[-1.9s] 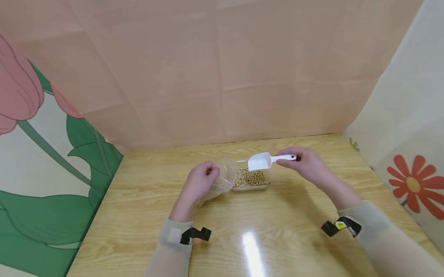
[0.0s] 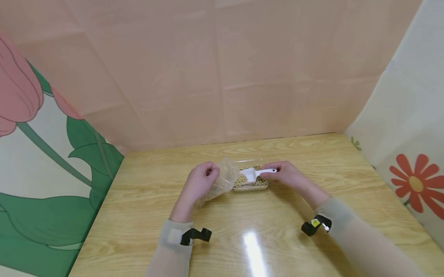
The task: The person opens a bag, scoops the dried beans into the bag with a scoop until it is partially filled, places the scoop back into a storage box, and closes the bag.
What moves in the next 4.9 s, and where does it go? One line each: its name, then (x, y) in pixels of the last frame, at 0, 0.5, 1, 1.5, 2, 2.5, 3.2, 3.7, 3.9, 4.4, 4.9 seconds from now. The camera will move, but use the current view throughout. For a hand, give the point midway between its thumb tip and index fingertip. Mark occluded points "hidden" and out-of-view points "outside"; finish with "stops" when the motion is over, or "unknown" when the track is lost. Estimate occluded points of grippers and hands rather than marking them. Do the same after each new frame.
white plastic scoop: (254, 174) (252, 174) (252, 173) (255, 171) (262, 164) (260, 162) (247, 165) (244, 167) stops
right hand: (269, 173) (267, 173) (269, 173) (273, 172) (282, 166) (281, 162) (268, 164) (263, 164) (261, 165) stops

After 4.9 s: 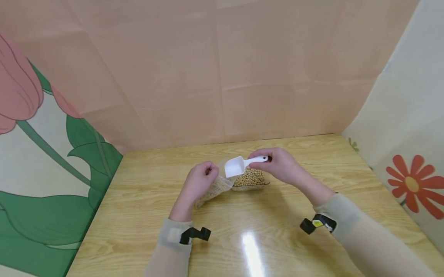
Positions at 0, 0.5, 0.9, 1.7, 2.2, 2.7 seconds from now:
white plastic scoop: (241, 165) (258, 161) (266, 164) (260, 168) (253, 172) (248, 175)
right hand: (258, 163) (278, 159) (284, 162) (275, 166) (267, 171) (264, 174)

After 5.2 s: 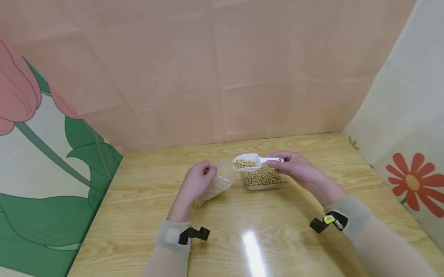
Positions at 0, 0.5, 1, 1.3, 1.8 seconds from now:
white plastic scoop: (254, 162) (242, 164) (239, 165) (239, 165) (249, 160)
right hand: (275, 161) (262, 162) (254, 163) (252, 163) (264, 158)

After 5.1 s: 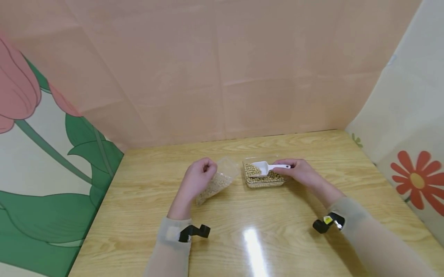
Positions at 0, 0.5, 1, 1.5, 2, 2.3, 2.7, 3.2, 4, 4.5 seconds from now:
white plastic scoop: (266, 168) (266, 167) (269, 163) (266, 159) (252, 161) (246, 163) (242, 164) (241, 163) (241, 161) (251, 156)
right hand: (282, 167) (286, 168) (290, 165) (288, 160) (274, 160) (267, 161) (262, 161) (258, 160) (259, 158) (272, 152)

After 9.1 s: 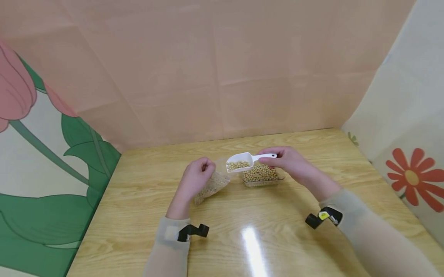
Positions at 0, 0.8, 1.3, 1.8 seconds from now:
right hand: (268, 158) (260, 159) (255, 162) (262, 159)

